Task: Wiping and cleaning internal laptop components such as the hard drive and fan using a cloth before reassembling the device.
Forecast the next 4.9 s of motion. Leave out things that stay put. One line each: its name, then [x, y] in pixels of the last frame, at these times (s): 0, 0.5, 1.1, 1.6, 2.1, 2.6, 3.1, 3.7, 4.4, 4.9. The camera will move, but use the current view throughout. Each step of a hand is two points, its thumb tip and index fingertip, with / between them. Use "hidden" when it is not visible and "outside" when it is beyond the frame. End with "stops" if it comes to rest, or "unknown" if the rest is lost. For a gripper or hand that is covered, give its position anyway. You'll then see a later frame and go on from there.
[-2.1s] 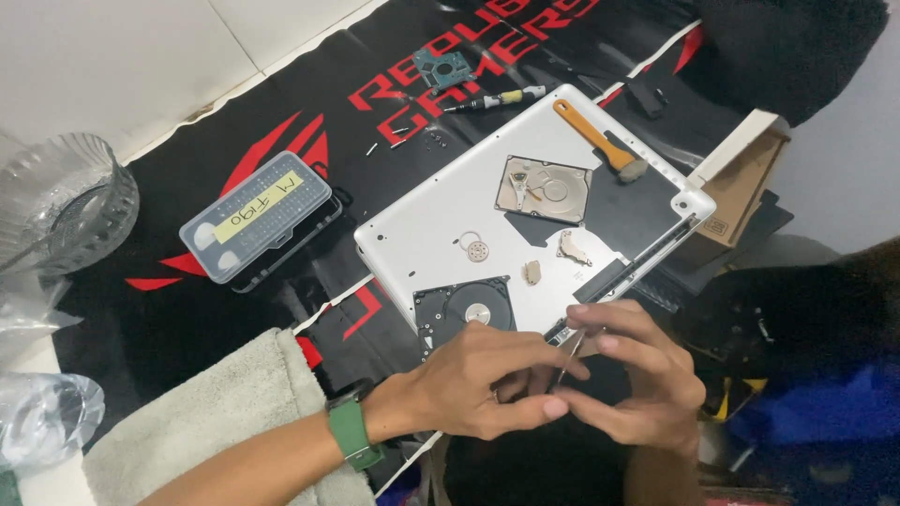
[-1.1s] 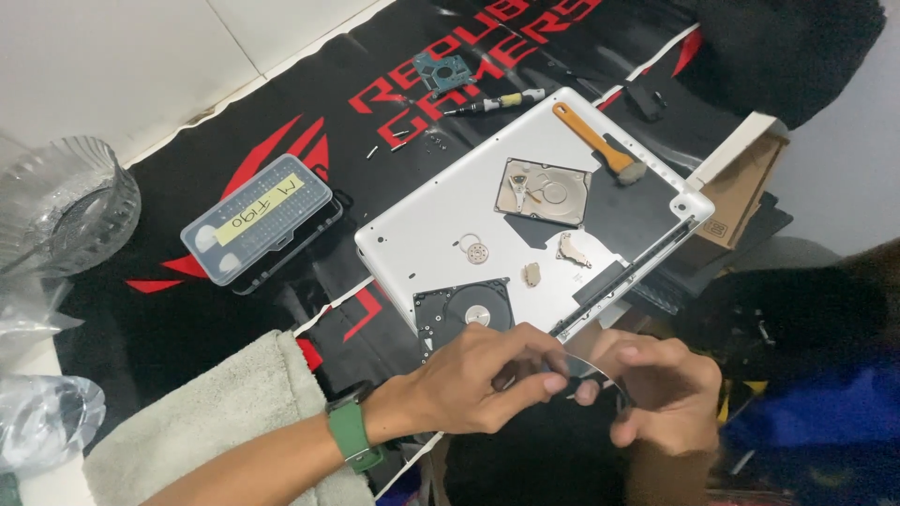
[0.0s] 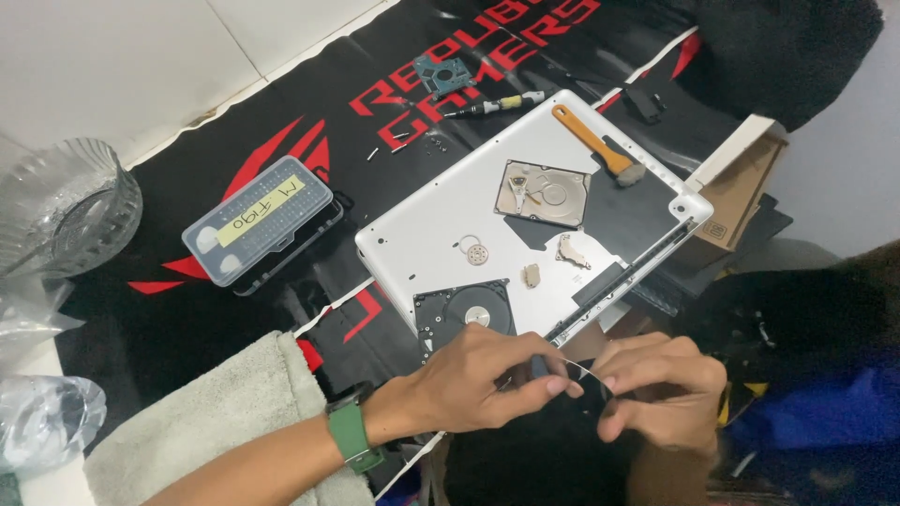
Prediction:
shiny hard drive platter: [571, 387] [572, 373] [576, 370] [571, 372] [574, 383] [577, 389] [589, 393] [582, 400] [567, 406] [564, 409]
left hand: [560, 386]/[562, 375] [560, 387]/[578, 363] [556, 401]/[574, 379] [558, 408]/[566, 383] [566, 441]/[575, 398] [566, 441]/[592, 405] [564, 424]/[581, 391] [560, 409]/[569, 392] [547, 444]/[562, 420] [547, 455]/[554, 429]
right hand: [594, 429]/[600, 388] [605, 392]/[610, 365] [603, 358]/[608, 337] [580, 373]/[587, 343] [597, 365]/[602, 347] [596, 370]/[607, 351] [627, 390]/[612, 368] [615, 424]/[600, 368] [592, 413]/[578, 391] [590, 405]/[568, 392]

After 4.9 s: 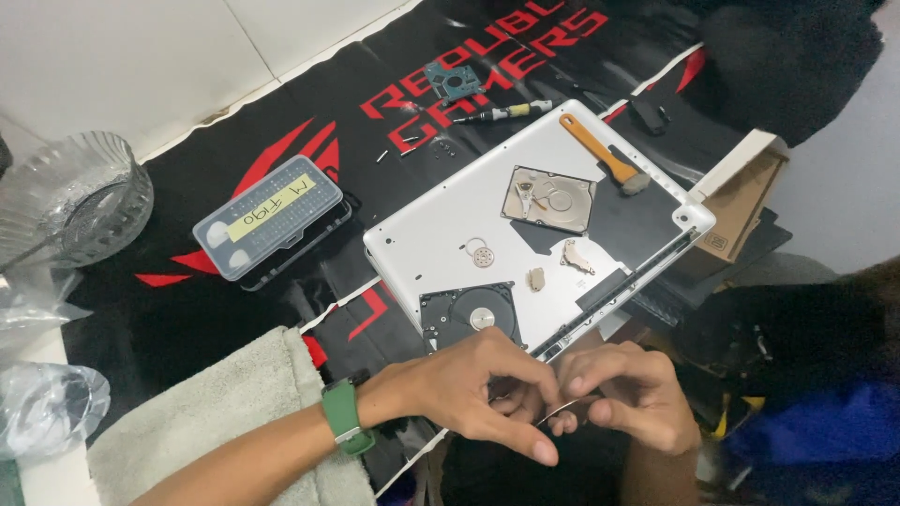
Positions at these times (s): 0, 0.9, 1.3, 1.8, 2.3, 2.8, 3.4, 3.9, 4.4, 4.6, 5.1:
left hand: [549, 455]/[556, 430] [554, 429]/[565, 418] [551, 430]/[573, 414] [548, 418]/[573, 409] [549, 434]/[567, 418] [549, 427]/[574, 414] [551, 428]/[567, 416] [549, 440]/[567, 424] [550, 449]/[573, 431] [552, 453]/[578, 433] [550, 429]/[567, 423]
right hand: [593, 407]/[571, 393] [613, 434]/[588, 383] [615, 423]/[588, 380] [612, 421]/[590, 380] [602, 411]/[591, 379] [607, 400]/[599, 368] [600, 419]/[593, 380] [605, 412]/[586, 385] [605, 407]/[586, 394] [605, 407]/[580, 394] [609, 407]/[584, 385]

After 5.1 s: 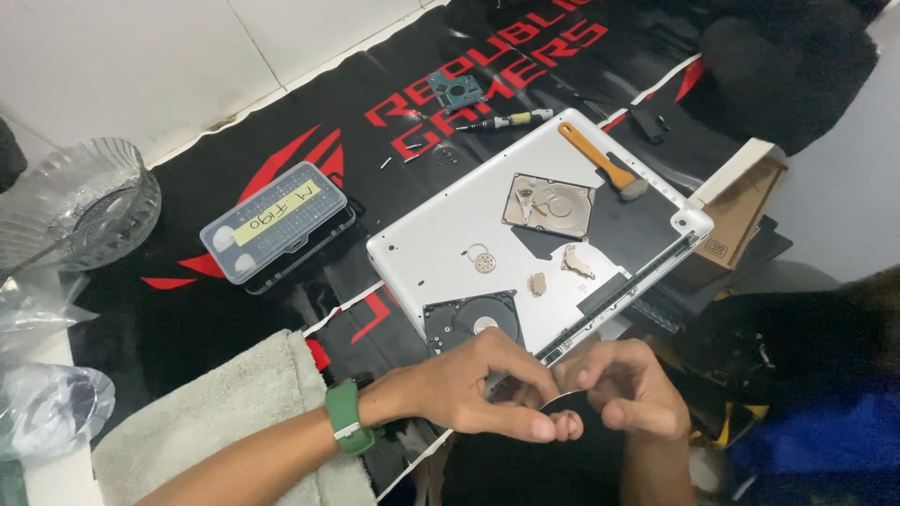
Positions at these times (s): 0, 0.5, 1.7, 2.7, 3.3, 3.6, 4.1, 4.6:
shiny hard drive platter: [564, 406] [558, 405] [557, 409] [550, 399] [552, 402] [549, 398] [576, 405] [587, 354]
left hand: [550, 430]/[567, 425] [550, 427]/[541, 427] [552, 414]/[560, 421] [551, 411]/[546, 419] [549, 408]/[558, 415] [549, 405]/[539, 414] [554, 411]/[568, 391] [561, 399]/[583, 349]
right hand: [608, 409]/[583, 387] [595, 405]/[573, 387] [598, 418]/[570, 378] [596, 422]/[564, 374] [599, 405]/[561, 368] [569, 433]/[559, 368] [595, 445]/[592, 400] [566, 394]/[585, 365]

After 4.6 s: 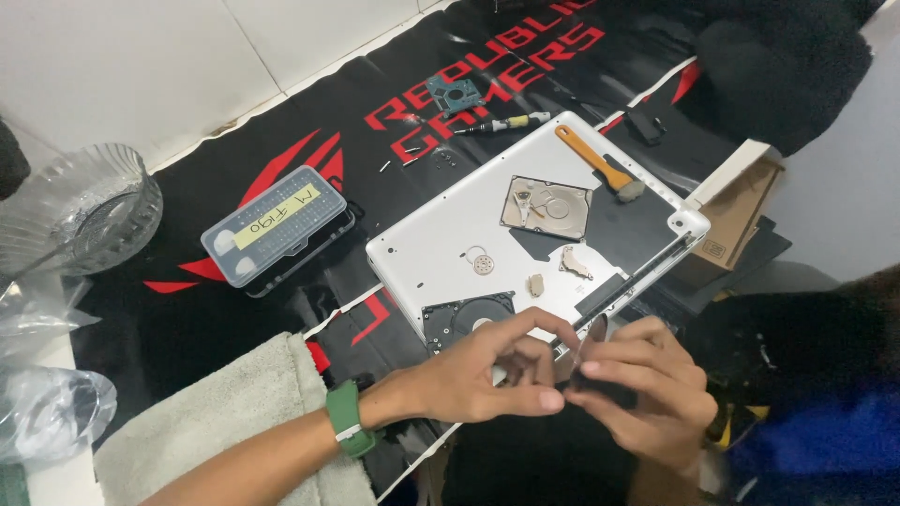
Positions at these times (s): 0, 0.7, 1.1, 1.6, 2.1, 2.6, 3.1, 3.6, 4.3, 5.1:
shiny hard drive platter: [585, 354] [550, 321] [573, 348] [593, 365] [579, 381] [580, 364] [436, 218] [435, 237] stops
left hand: [558, 399]/[581, 350] [550, 342]/[557, 335] [555, 370]/[566, 356] [563, 376]/[592, 357] [549, 366]/[573, 392] [549, 365]/[572, 380] [451, 232]/[434, 231] [464, 259]/[440, 224] [486, 384]/[473, 299] [486, 367]/[466, 314]
right hand: [565, 394]/[583, 365] [580, 356]/[592, 352] [598, 359]/[593, 327] [628, 389]/[601, 331] [625, 388]/[600, 351] [611, 378]/[610, 357] [645, 363]/[653, 352] [608, 378]/[617, 369] [644, 340]/[636, 330] [498, 281]/[475, 240]

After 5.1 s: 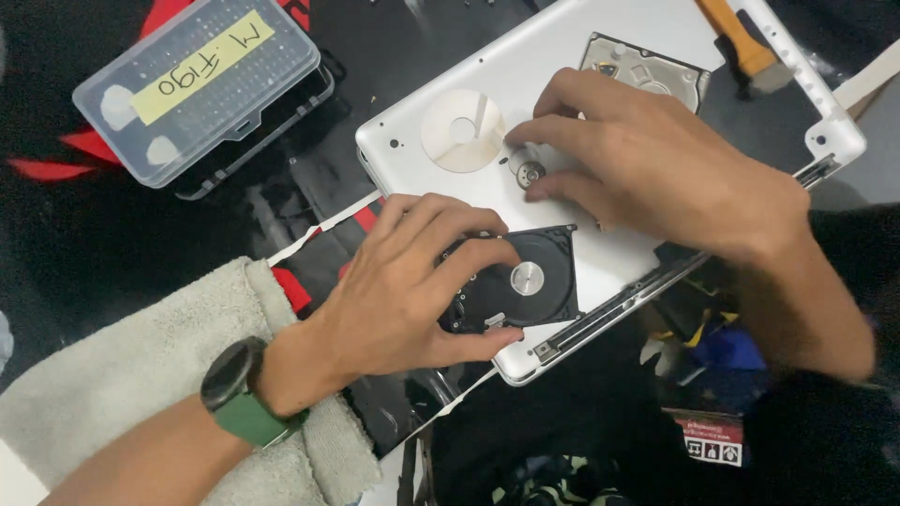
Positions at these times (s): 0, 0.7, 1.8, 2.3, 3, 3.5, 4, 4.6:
thin metal spacer ring: [522, 159] [499, 255] [489, 257] [518, 327] stops
small perforated metal clamp disc: [530, 176] [504, 257] [494, 259] [529, 335] stops
left hand: [526, 328]/[507, 258] [506, 276]/[489, 244] [480, 261]/[468, 267] [510, 358]/[502, 311] [512, 327]/[497, 315] stops
right hand: [541, 198]/[515, 132] [512, 258]/[511, 245] [503, 263]/[500, 250] [529, 333]/[534, 329] [513, 340]/[527, 331] [515, 336]/[525, 335] [512, 337]/[526, 336] [515, 338]/[532, 329]

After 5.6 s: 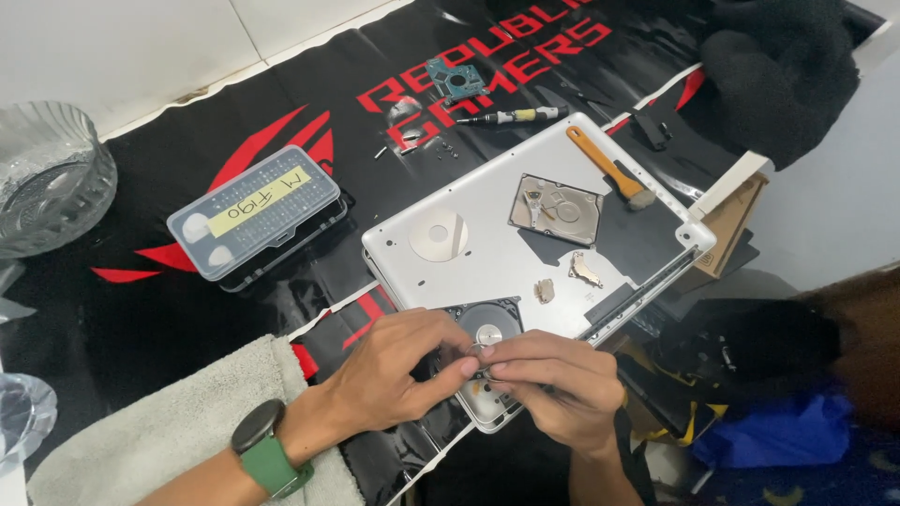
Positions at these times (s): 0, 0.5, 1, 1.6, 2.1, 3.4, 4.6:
small perforated metal clamp disc: [484, 370] [485, 369] [486, 368] [482, 369] [484, 368] [497, 384] [499, 388]
left hand: [476, 360]/[469, 356] [476, 361]/[469, 356] [477, 361]/[469, 354] [477, 357]/[468, 353] [478, 356]/[471, 349] [489, 389]/[470, 366] [486, 394]/[484, 348]

